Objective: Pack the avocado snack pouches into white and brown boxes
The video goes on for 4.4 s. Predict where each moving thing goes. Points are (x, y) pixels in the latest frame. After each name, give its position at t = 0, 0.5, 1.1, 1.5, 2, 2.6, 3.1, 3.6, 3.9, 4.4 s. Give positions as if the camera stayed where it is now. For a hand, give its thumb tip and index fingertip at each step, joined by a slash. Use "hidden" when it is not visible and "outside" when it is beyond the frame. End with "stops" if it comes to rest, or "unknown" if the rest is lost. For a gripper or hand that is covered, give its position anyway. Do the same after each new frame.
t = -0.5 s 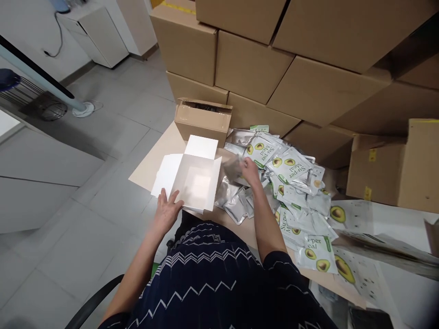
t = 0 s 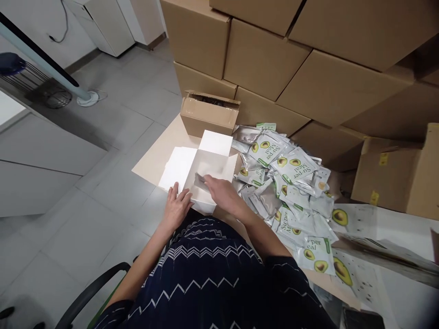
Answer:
silver avocado pouch: (202, 182) (200, 198) (207, 199) (207, 199) (207, 199) hidden hidden hidden hidden hidden
silver avocado pouch: (251, 175) (251, 175) (251, 175) (251, 173) (254, 147) (202, 191) (208, 193) stops
silver avocado pouch: hidden hidden hidden hidden hidden hidden hidden (237, 183) (238, 183) (219, 147)
left hand: (191, 201)/(193, 195) (190, 202)/(197, 190) (193, 200)/(198, 197) (194, 201)/(200, 196) (194, 200)/(200, 197) (194, 200)/(200, 196) (193, 198)/(200, 188) stops
right hand: (206, 184)/(202, 185) (202, 199)/(196, 197) (250, 162)/(246, 160) (251, 180)/(252, 172) (274, 157)/(265, 152) (204, 190)/(202, 193) (209, 165)/(204, 167) (232, 189)/(239, 175) (238, 179)/(238, 178) (238, 154)/(230, 149)

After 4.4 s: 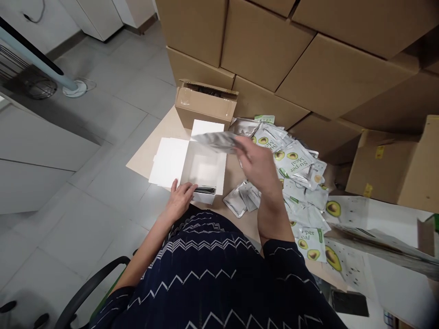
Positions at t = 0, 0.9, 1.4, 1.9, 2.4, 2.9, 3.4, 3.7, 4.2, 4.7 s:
silver avocado pouch: (216, 141) (204, 182) stops
silver avocado pouch: hidden hidden (262, 193) (271, 182) (242, 177) (234, 177) (232, 173) (232, 174) (210, 142) (198, 175)
left hand: (191, 194)/(197, 186) (192, 181)/(197, 174) (189, 183)/(195, 181) (193, 183)/(198, 181) (193, 182)/(198, 182) (193, 182)/(198, 182) (193, 182)/(198, 182) (192, 183)/(198, 182) (191, 184)/(198, 183) (194, 182)/(197, 182)
right hand: (235, 149)/(227, 143) (202, 179)/(202, 182) (248, 196)/(256, 183) (275, 196)/(272, 187) (235, 188)/(231, 188) (228, 197)/(230, 183) (227, 189)/(227, 177) (235, 177)/(233, 170) (233, 146)/(225, 142) (204, 173)/(199, 173)

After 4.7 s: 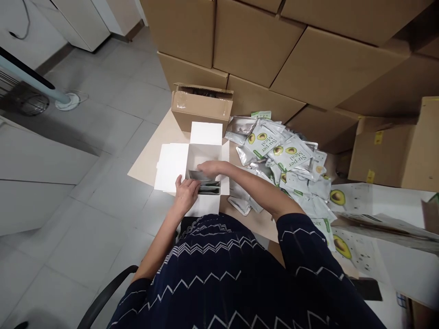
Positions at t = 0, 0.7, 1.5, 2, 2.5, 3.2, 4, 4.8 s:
silver avocado pouch: hidden hidden (250, 162) (201, 157) (201, 172) (210, 176) stops
silver avocado pouch: (273, 189) (273, 189) (273, 189) (273, 189) (273, 189) (273, 189) (280, 180) (200, 164)
left hand: (198, 184)/(201, 184) (198, 182)/(201, 178) (198, 183)/(202, 178) (198, 183)/(202, 179) (199, 183)/(202, 179) (200, 177)/(203, 174) stops
right hand: (207, 174)/(202, 175) (232, 169)/(232, 166) (261, 171)/(256, 165) (214, 154)/(209, 155) (210, 171)/(208, 172) (252, 167)/(250, 166) (280, 191)/(280, 181) (206, 157)/(202, 160)

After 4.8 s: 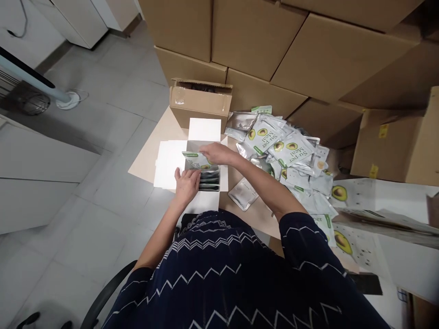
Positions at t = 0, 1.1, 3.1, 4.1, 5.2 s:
silver avocado pouch: (198, 161) (210, 167) hidden hidden hidden
silver avocado pouch: (244, 193) (244, 191) (208, 166) stops
silver avocado pouch: (291, 149) (291, 149) (291, 149) (294, 147) (201, 144)
left hand: (199, 174)/(201, 171) (200, 172)/(203, 164) (200, 171)/(201, 160) (200, 172)/(202, 165) (200, 172)/(202, 166)
right hand: (204, 154)/(201, 157) (234, 202)/(238, 186) (205, 162)/(205, 165) (267, 137)/(272, 134) (209, 149)/(204, 147)

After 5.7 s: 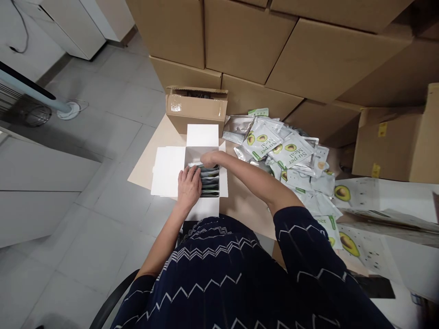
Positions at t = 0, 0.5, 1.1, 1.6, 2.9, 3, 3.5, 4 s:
silver avocado pouch: (205, 161) (210, 169) (210, 169) hidden hidden hidden hidden hidden
silver avocado pouch: (261, 141) (261, 141) (259, 139) (201, 136) (203, 166) (204, 167) (208, 165) (208, 165)

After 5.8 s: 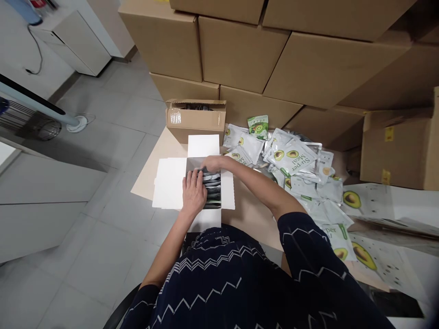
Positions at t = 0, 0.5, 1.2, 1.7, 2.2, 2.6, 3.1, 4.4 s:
silver avocado pouch: (250, 147) (248, 139) (245, 126) (206, 153) (202, 165) (206, 170) (209, 170) hidden
silver avocado pouch: hidden hidden hidden (250, 146) (250, 146) (250, 146) (245, 145) (206, 163)
right hand: (210, 170)/(202, 173) (228, 140)/(230, 137) (247, 133)/(247, 133) (213, 154)/(213, 153) (210, 161)/(208, 160) (211, 168)/(210, 172) (249, 149)/(249, 142) (216, 158)/(211, 160)

